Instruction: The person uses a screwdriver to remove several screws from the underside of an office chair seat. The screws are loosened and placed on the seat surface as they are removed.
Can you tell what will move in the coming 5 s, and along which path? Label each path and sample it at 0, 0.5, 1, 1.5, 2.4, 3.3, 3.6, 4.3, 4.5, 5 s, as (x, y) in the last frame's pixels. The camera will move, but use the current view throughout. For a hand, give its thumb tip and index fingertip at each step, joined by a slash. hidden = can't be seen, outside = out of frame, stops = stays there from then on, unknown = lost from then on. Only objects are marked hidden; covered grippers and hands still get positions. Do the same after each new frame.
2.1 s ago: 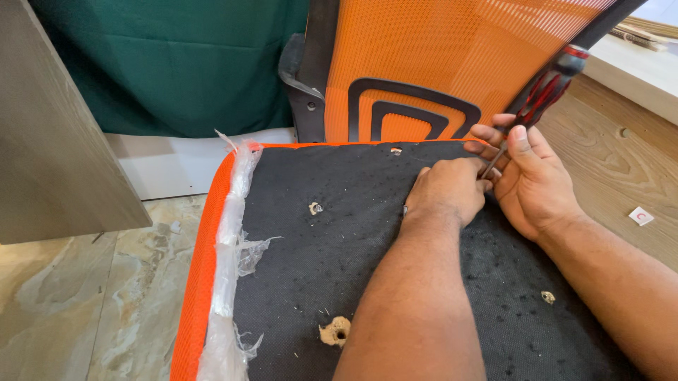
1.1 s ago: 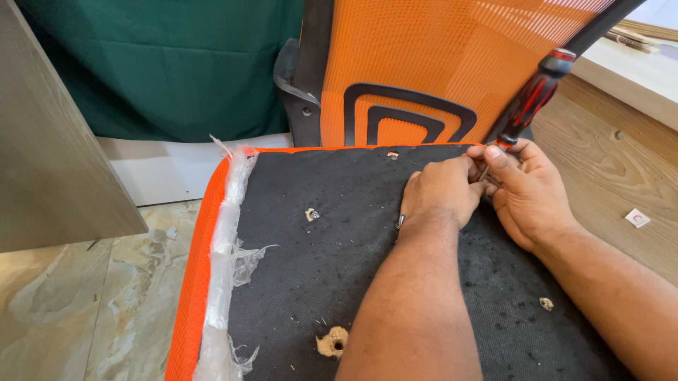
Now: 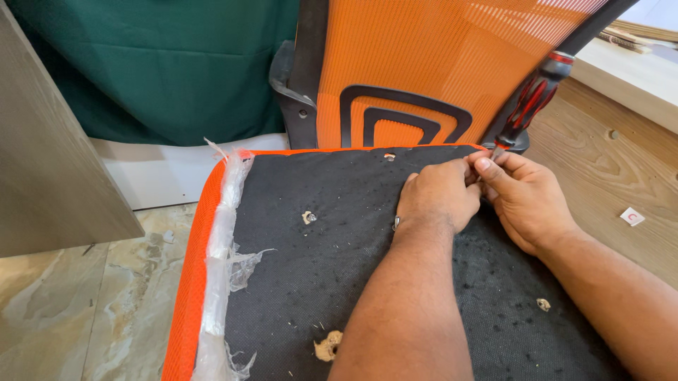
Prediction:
red and black screwdriver: (521, 116) (512, 115) (522, 117) (535, 122) (549, 132) (587, 149) (590, 146) (600, 155) stops
left hand: (481, 187)/(474, 178) (481, 190)/(473, 181) (486, 191)/(479, 183) (486, 194)/(476, 188) (480, 193)/(473, 186) (488, 192)/(486, 188) (487, 205)/(485, 197) (483, 217)/(479, 198) (479, 217)/(477, 200) (486, 216)/(477, 203)
right hand: (482, 159)/(471, 158) (482, 161)/(471, 162) (492, 160)/(478, 163) (494, 159)/(476, 161) (497, 158)/(476, 161) (539, 151)/(520, 159) (541, 150)/(523, 159) (554, 153)/(535, 160) stops

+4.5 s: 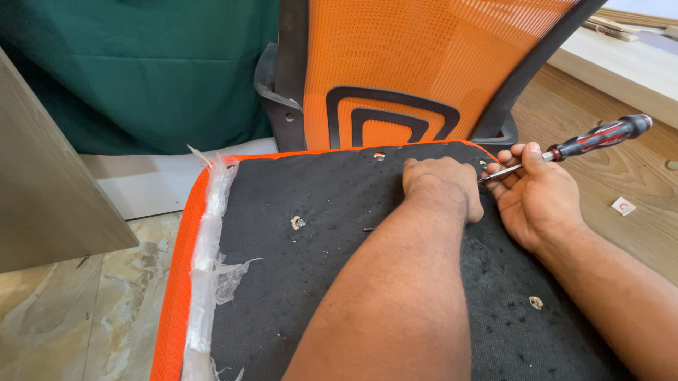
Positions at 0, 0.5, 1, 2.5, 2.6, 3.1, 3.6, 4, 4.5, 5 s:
red and black screwdriver: (579, 145) (580, 144) (579, 145) (576, 145) (573, 145) (571, 144) (566, 140) (533, 135) (420, 115) (341, 113)
left hand: (465, 211)/(464, 194) (472, 210)/(464, 196) (472, 195)/(460, 191) (455, 204)/(453, 194) (455, 206)/(454, 193) (463, 199)/(462, 189) (371, 200)/(369, 190) (303, 198)/(289, 183) (296, 222)/(286, 207) (295, 217)/(289, 207)
right hand: (536, 143)/(518, 151) (538, 142)/(520, 150) (536, 143)/(518, 151) (534, 145)/(516, 153) (532, 145)/(515, 153) (531, 144)/(512, 152) (526, 141)/(507, 151) (493, 145)/(477, 162) (378, 146)/(364, 169) (307, 162)/(306, 180)

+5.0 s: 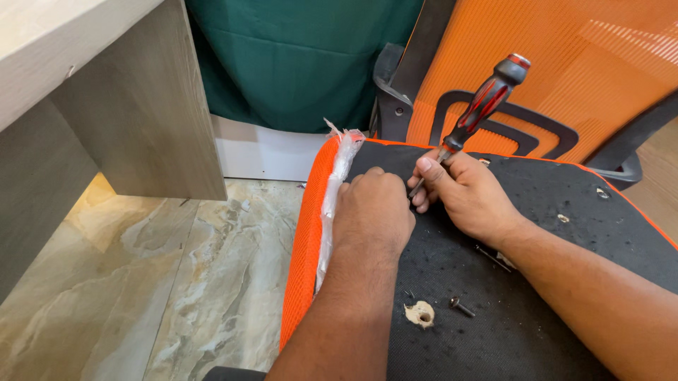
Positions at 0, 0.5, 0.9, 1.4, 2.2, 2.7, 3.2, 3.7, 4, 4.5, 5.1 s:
red and black screwdriver: (469, 120) (444, 121) (442, 122) (437, 111) (434, 115) (442, 117) (439, 114) (442, 113) (458, 115) (458, 118) (493, 135)
left hand: (399, 209)/(393, 199) (398, 206)/(394, 202) (399, 210)/(393, 202) (408, 193)/(405, 190) (412, 186)/(413, 173) (419, 184)/(409, 180) (420, 187)/(404, 178) (418, 182)/(414, 173) (427, 184)/(412, 181) (429, 185)/(417, 185) (457, 160)/(459, 162)
right hand: (424, 160)/(415, 177) (409, 165)/(398, 166) (427, 162)/(408, 146) (431, 138)/(414, 134) (438, 136)/(416, 129) (433, 146)/(428, 137) (435, 139)/(439, 126) (443, 138)/(423, 128) (443, 139)/(437, 128) (440, 143)/(425, 134) (479, 156)/(470, 154)

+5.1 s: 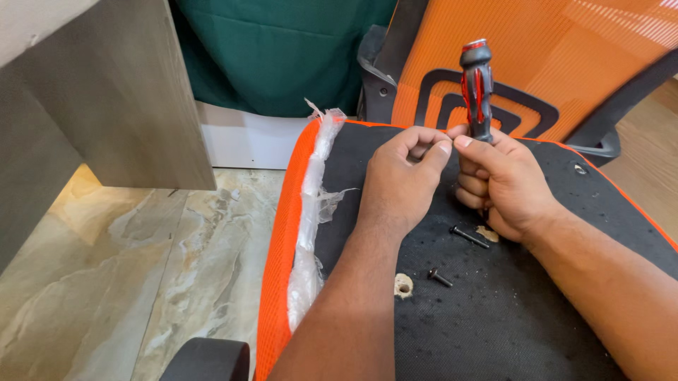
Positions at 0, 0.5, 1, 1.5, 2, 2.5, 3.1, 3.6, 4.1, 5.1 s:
red and black screwdriver: (480, 120) (502, 129) (584, 142) (615, 149) (630, 164) outside outside outside outside outside
left hand: (444, 144)/(446, 147) (477, 164)/(473, 164) (551, 168)/(546, 169) (591, 179)/(589, 179) (600, 183)/(595, 184) (600, 190)/(576, 188) (609, 194)/(583, 167) (630, 225)/(616, 207) (643, 234)/(628, 211) (650, 246)/(621, 204)
right hand: (466, 140)/(458, 139) (485, 156)/(480, 155) (563, 166)/(558, 168) (596, 176)/(600, 185) (616, 189)/(618, 195) outside outside outside outside outside

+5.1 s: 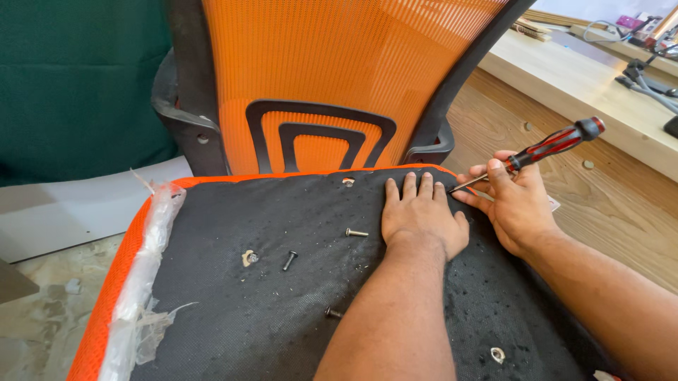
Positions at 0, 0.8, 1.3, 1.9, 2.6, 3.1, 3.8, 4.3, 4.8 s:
red and black screwdriver: (533, 153) (537, 148) (531, 144) (518, 127) (498, 123) (497, 124) (515, 127) stops
left hand: (460, 215)/(436, 181) (464, 207)/(452, 192) (456, 199)/(448, 191) (458, 204)/(449, 193) (456, 200)/(451, 194) (462, 199)/(450, 195) (462, 197)/(450, 194) (459, 198)/(449, 195) (452, 192)/(449, 197)
right hand: (495, 163)/(497, 156) (493, 161)/(499, 151) (491, 160)/(495, 144) (504, 137)/(500, 137) (493, 140)/(482, 136) (496, 135)/(493, 118) (495, 128)/(496, 128) (503, 123)/(508, 135) (498, 149)/(502, 146)

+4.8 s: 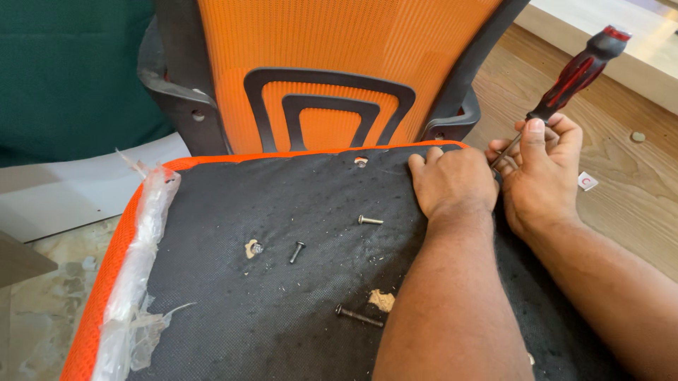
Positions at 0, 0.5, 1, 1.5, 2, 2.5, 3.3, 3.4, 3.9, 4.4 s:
red and black screwdriver: (555, 98) (539, 92) (528, 94) (526, 102) (556, 101) (539, 93) (553, 98) (550, 97) (551, 95) (541, 93)
left hand: (479, 172)/(475, 178) (483, 182)/(477, 179) (479, 170)/(477, 176) (491, 175)/(485, 173) (489, 188)/(482, 173) (485, 178)/(479, 167) stops
right hand: (535, 121)/(541, 118) (531, 110)/(524, 110) (523, 113)/(527, 108) (537, 118)/(521, 113) (548, 122)/(526, 112) (503, 136)/(497, 135) (507, 140)/(509, 130) (507, 141)/(517, 131) (512, 139)/(508, 134) (511, 139)/(504, 132)

